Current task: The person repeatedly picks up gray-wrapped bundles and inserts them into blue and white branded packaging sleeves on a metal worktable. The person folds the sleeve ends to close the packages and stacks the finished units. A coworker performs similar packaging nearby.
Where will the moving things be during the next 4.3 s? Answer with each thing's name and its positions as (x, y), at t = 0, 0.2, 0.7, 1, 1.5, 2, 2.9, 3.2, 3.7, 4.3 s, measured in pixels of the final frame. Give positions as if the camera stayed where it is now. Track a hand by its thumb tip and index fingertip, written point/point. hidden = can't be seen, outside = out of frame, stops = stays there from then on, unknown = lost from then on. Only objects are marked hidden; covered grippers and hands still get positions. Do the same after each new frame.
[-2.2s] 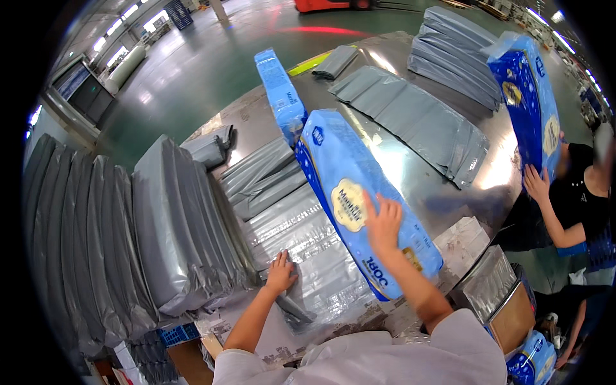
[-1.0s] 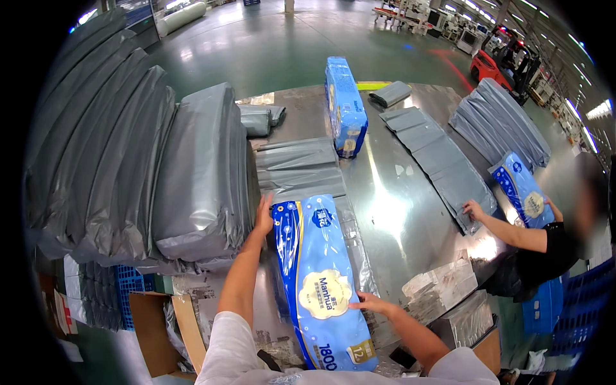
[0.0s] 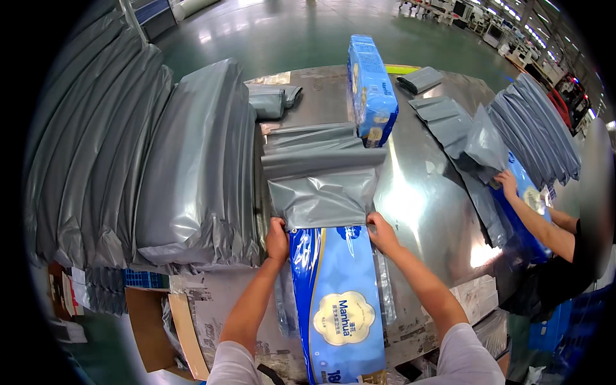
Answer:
blue tissue pack: (339, 303) (338, 300) (338, 328) (337, 369) hidden hidden hidden hidden hidden hidden
gray plastic mailer bag: (322, 193) (319, 184) (333, 238) (336, 273) (327, 251) (328, 251) (329, 255) (324, 243) (331, 227) (323, 229)
left hand: (282, 225)/(280, 220) (286, 225)/(282, 221) (297, 317)/(295, 316) (298, 376)/(295, 373) (281, 356)/(273, 363) (357, 354)/(357, 348) (270, 344)/(284, 340) (286, 345)/(296, 337) (294, 300)/(295, 307) (277, 312)/(272, 279)
right hand: (367, 224)/(369, 217) (366, 215)/(367, 213) (377, 309)/(379, 309) (375, 369)/(377, 366) (371, 359)/(379, 361) (360, 351)/(355, 351) (379, 344)/(358, 345) (375, 345)/(364, 340) (373, 294)/(370, 295) (374, 300)/(365, 286)

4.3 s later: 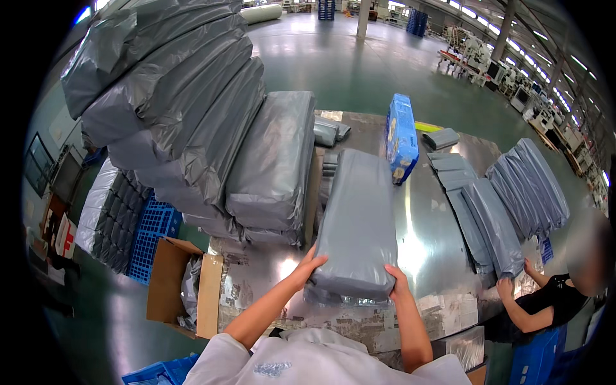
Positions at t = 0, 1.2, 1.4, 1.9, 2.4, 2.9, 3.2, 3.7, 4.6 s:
blue tissue pack: (401, 138) (403, 136) (403, 138) (419, 202) (417, 242) (408, 243) (393, 241) (338, 296) (338, 337)
gray plastic mailer bag: (358, 223) (269, 140) stops
gray plastic mailer bag: hidden (369, 167) (369, 182) (363, 194) (360, 224) (359, 232) (352, 211) (352, 211) (343, 241)
left hand: (326, 258)/(320, 244) (356, 238)/(361, 225) (354, 210)/(351, 197) (327, 245)/(322, 247) (313, 268)/(318, 267) (336, 297)/(342, 274) (329, 284)/(337, 260) (322, 236)/(324, 217) (317, 288)/(325, 275)
right hand: (386, 268)/(380, 262) (394, 155)/(413, 144) (402, 154)/(420, 145) (425, 246)/(420, 246) (422, 290)/(415, 288) (411, 291)/(407, 286) (401, 291)/(396, 284) (343, 378)/(349, 363) (378, 286)/(378, 280)

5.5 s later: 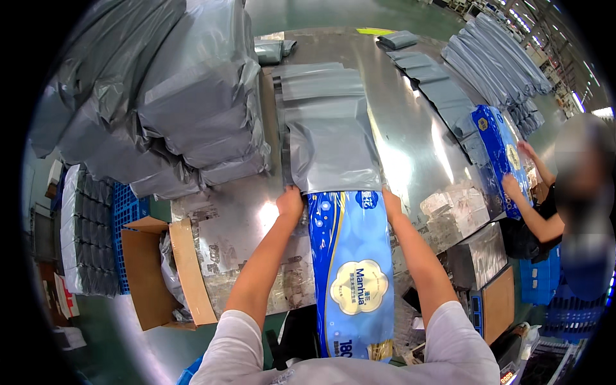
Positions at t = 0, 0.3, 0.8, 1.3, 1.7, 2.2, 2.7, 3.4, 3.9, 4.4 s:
blue tissue pack: (353, 272) (349, 266) (344, 327) hidden hidden hidden hidden hidden hidden hidden
gray plastic mailer bag: (332, 154) (334, 148) (352, 236) (349, 185) (349, 174) (342, 179) (343, 176) (347, 156) (352, 146) (335, 83)
left hand: (298, 196)/(295, 193) (298, 223)/(296, 225) (312, 335)/(307, 333) (292, 297)/(281, 304) (376, 279)/(376, 272) (180, 302)/(176, 301) (259, 257)/(270, 239) (300, 226)/(307, 233) (319, 202)/(315, 202) (295, 214)/(278, 182)
right hand: (378, 195)/(379, 194) (381, 220)/(383, 220) (376, 323)/(378, 318) (380, 292)/(386, 295) (371, 277)/(366, 280) (379, 279)/(375, 283) (397, 265)/(384, 250) (382, 219)/(381, 228) (388, 193)/(373, 197) (414, 186)/(392, 161)

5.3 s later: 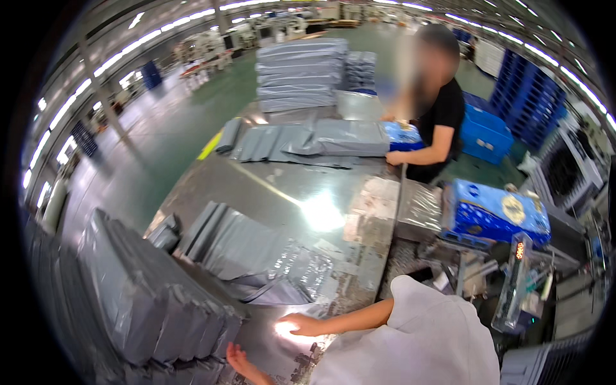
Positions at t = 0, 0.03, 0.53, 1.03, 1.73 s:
blue tissue pack: (496, 215) (496, 215) (496, 215) (462, 206) (394, 236)
gray plastic mailer bag: (265, 262) (265, 262) (259, 259) (264, 264) (251, 270)
left hand: (236, 351)/(229, 345) (245, 348)/(239, 342) (293, 292)/(289, 282) (275, 313)/(263, 298) (271, 323)/(260, 312)
right hand: (289, 331)/(278, 318) (301, 326)/(291, 313) (376, 263)/(372, 253) (412, 213)/(410, 207) (285, 287)/(283, 284)

